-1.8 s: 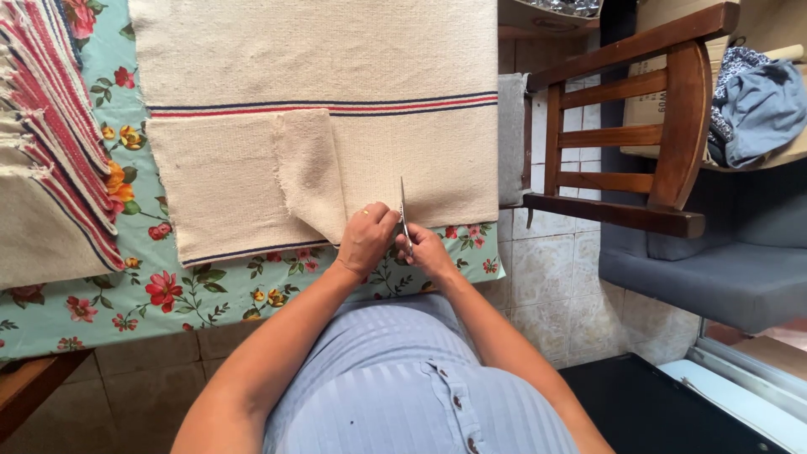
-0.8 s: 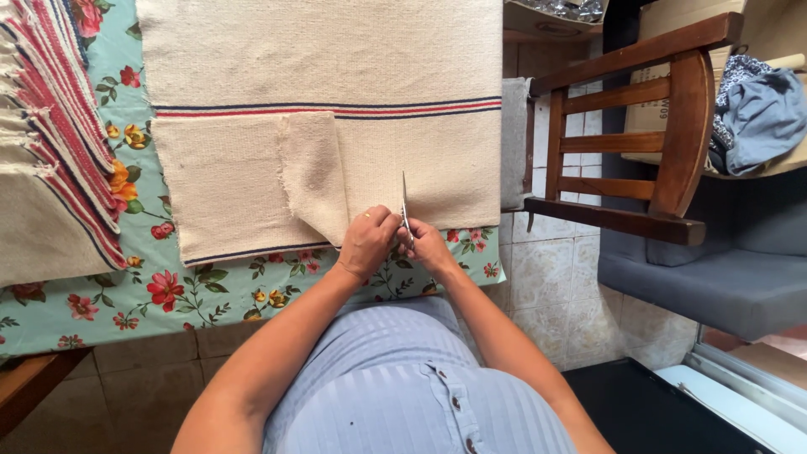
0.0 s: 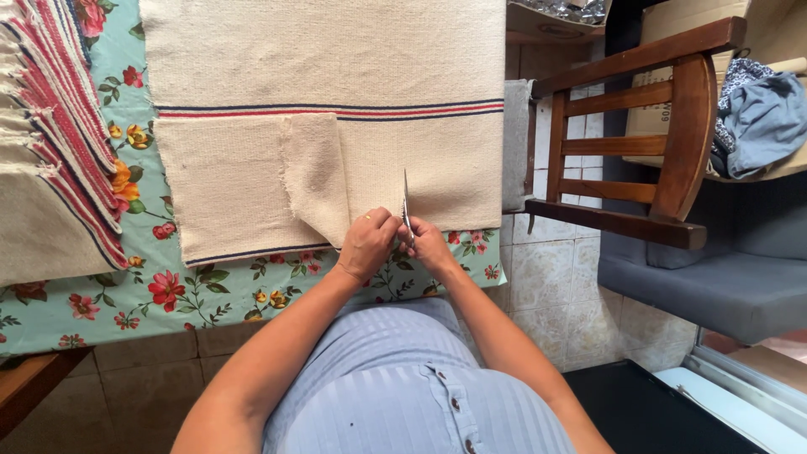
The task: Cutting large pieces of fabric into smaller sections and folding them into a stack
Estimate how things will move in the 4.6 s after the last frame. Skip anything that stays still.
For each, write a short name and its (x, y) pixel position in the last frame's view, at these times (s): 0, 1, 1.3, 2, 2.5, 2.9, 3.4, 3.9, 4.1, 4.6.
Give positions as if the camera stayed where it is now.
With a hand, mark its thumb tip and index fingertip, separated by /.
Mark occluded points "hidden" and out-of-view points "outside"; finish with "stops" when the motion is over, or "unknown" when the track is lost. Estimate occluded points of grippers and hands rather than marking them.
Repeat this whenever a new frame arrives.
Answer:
left hand: (396, 225)/(399, 223) (388, 214)/(398, 199) (389, 214)/(397, 200) (387, 214)/(397, 203) (395, 215)/(396, 203) (393, 216)/(395, 204) (393, 216)/(394, 208) (394, 214)/(394, 210) (395, 214)/(391, 213) (379, 203)/(387, 195)
right hand: (393, 224)/(397, 234) (399, 224)/(399, 239) (398, 218)/(399, 234) (397, 221)/(399, 235) (393, 214)/(398, 226) (391, 217)/(397, 228) (390, 213)/(395, 226) stops

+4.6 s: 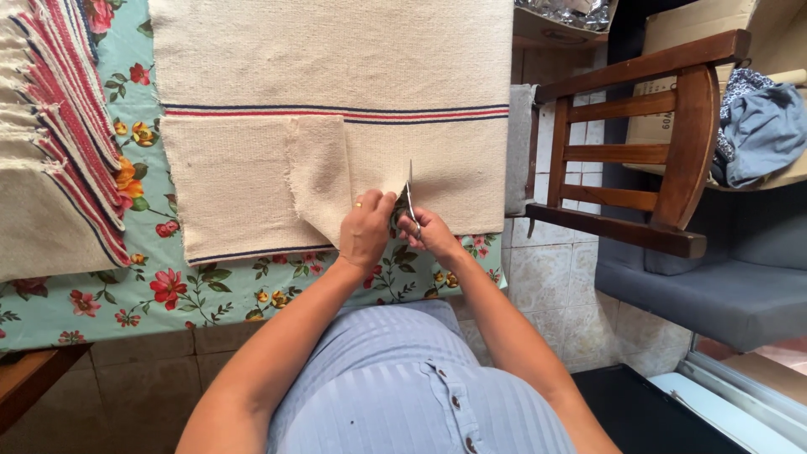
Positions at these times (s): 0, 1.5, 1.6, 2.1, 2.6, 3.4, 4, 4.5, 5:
metal scissors: (410, 202) (408, 195) (408, 193) (409, 192) (411, 189) stops
left hand: (383, 207)/(391, 199) (395, 202)/(398, 196) (399, 203)/(397, 196) (395, 204)/(397, 196) (396, 203)/(394, 180) (404, 199)/(397, 183) (395, 199)/(399, 186) stops
right hand: (398, 212)/(401, 225) (398, 203)/(401, 218) (398, 202)/(400, 216) (395, 203)/(398, 216) (389, 206)/(397, 212) (401, 196)/(400, 213) (398, 193)/(399, 214) stops

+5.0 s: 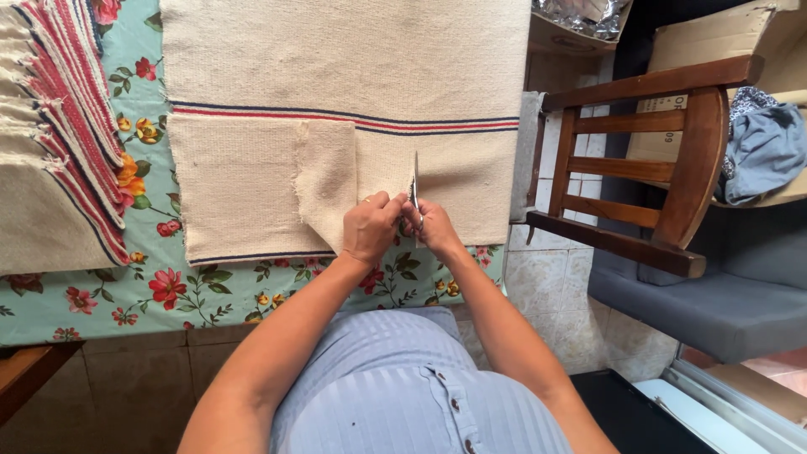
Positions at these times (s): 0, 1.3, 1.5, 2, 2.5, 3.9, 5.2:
metal scissors: (416, 194) (420, 175) (419, 171) (420, 161) (421, 160) (427, 168) (426, 143)
left hand: (400, 206)/(404, 198) (399, 206)/(403, 199) (394, 208)/(404, 199) (392, 209)/(403, 199) (393, 212)/(402, 200) (413, 138)/(415, 131) (425, 150)/(420, 134)
right hand: (400, 200)/(404, 221) (406, 182)/(408, 205) (407, 174)/(409, 199) (407, 168)/(410, 191) (405, 168)/(410, 191) (419, 176)/(421, 198) (411, 157)/(415, 181)

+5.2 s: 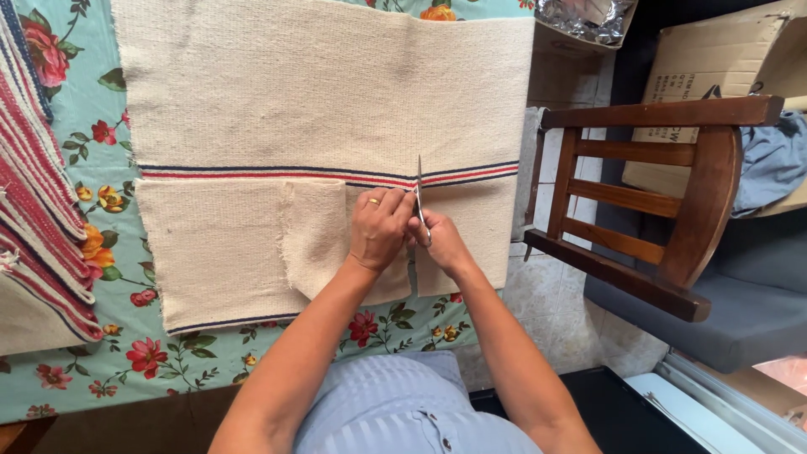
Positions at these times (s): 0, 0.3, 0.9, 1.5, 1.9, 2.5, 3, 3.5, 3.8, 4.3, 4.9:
metal scissors: (419, 199) (418, 197) (419, 191) (421, 195) (420, 182) (422, 182) (421, 180) (422, 177) (425, 169) stops
left hand: (417, 214)/(412, 193) (415, 213)/(410, 192) (417, 205)/(407, 192) (407, 175)/(405, 159) (420, 193)/(408, 165) (422, 191)/(408, 166) (415, 192)/(410, 166) (417, 189)/(409, 169) (416, 185)/(410, 174) (413, 185)/(409, 176) (407, 169)/(407, 160)
right hand: (403, 217)/(407, 237) (400, 214)/(407, 235) (403, 206)/(409, 228) (408, 209)/(410, 228) (408, 193)/(408, 217) (409, 191)/(410, 215) (404, 194)/(409, 216) (402, 190)/(407, 213) (413, 182)/(413, 204) stops

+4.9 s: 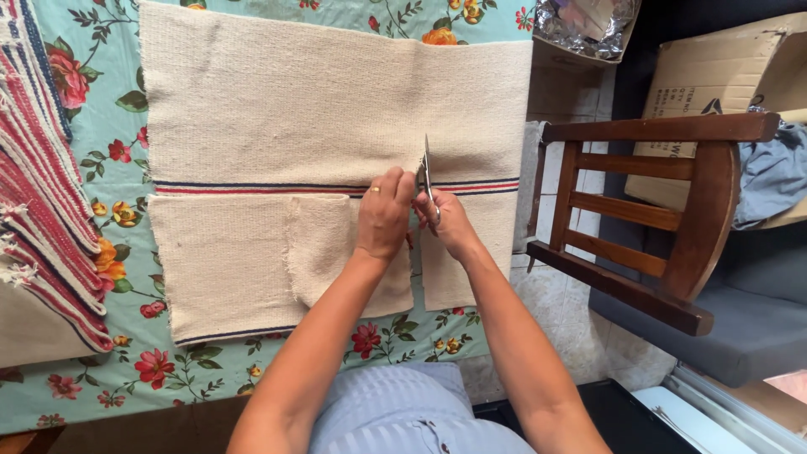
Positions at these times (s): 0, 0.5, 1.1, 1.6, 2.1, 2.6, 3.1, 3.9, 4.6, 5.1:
metal scissors: (427, 180) (430, 181) (429, 176) (427, 170) (428, 165) (429, 162) (428, 163) (425, 164) (426, 158) (425, 155)
left hand: (409, 184)/(409, 176) (410, 170)/(410, 158) (410, 186)/(410, 168) (412, 188)/(412, 171) (415, 191)/(412, 178) (415, 189)/(412, 179) (411, 180)/(408, 174) (412, 162)/(393, 115) (404, 147)/(404, 135) (412, 149)/(405, 136)
right hand: (415, 191)/(418, 214) (425, 193)/(418, 216) (420, 186)/(416, 211) (413, 177)/(411, 204) (415, 172)/(413, 199) (418, 167)/(415, 195) (414, 171)/(415, 198) (417, 171)/(413, 196) (420, 163)/(415, 191) (415, 162)/(415, 189)

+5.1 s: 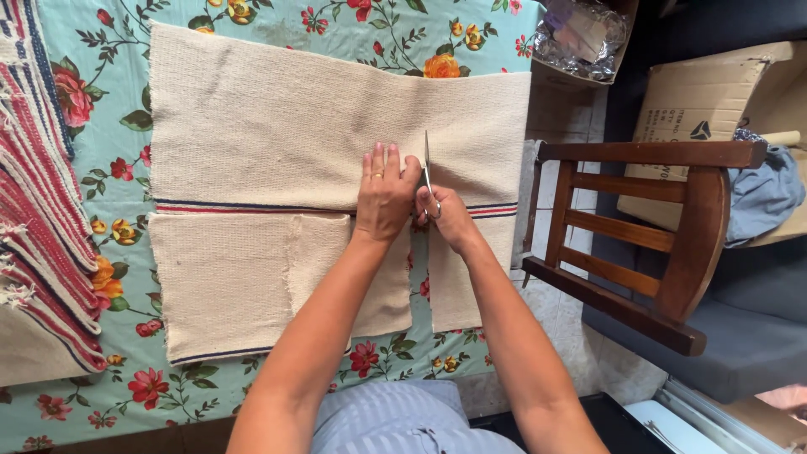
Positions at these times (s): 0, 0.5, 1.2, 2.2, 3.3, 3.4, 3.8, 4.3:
metal scissors: (427, 175) (429, 172) (424, 179) (428, 190) (453, 219) (451, 218) (443, 222) (443, 222)
left hand: (414, 170)/(408, 157) (426, 180)/(409, 163) (375, 181)/(337, 130) (410, 165)/(407, 165) (414, 321)/(412, 289) (413, 313)/(407, 309) (423, 322)/(420, 308) (371, 329)/(340, 300)
right hand: (418, 183)/(416, 208) (419, 178)/(416, 205) (412, 188)/(412, 214) (421, 199)/(417, 222) (422, 251)/(456, 254) (423, 255)/(457, 257) (415, 277)/(423, 272) (351, 306)/(358, 274)

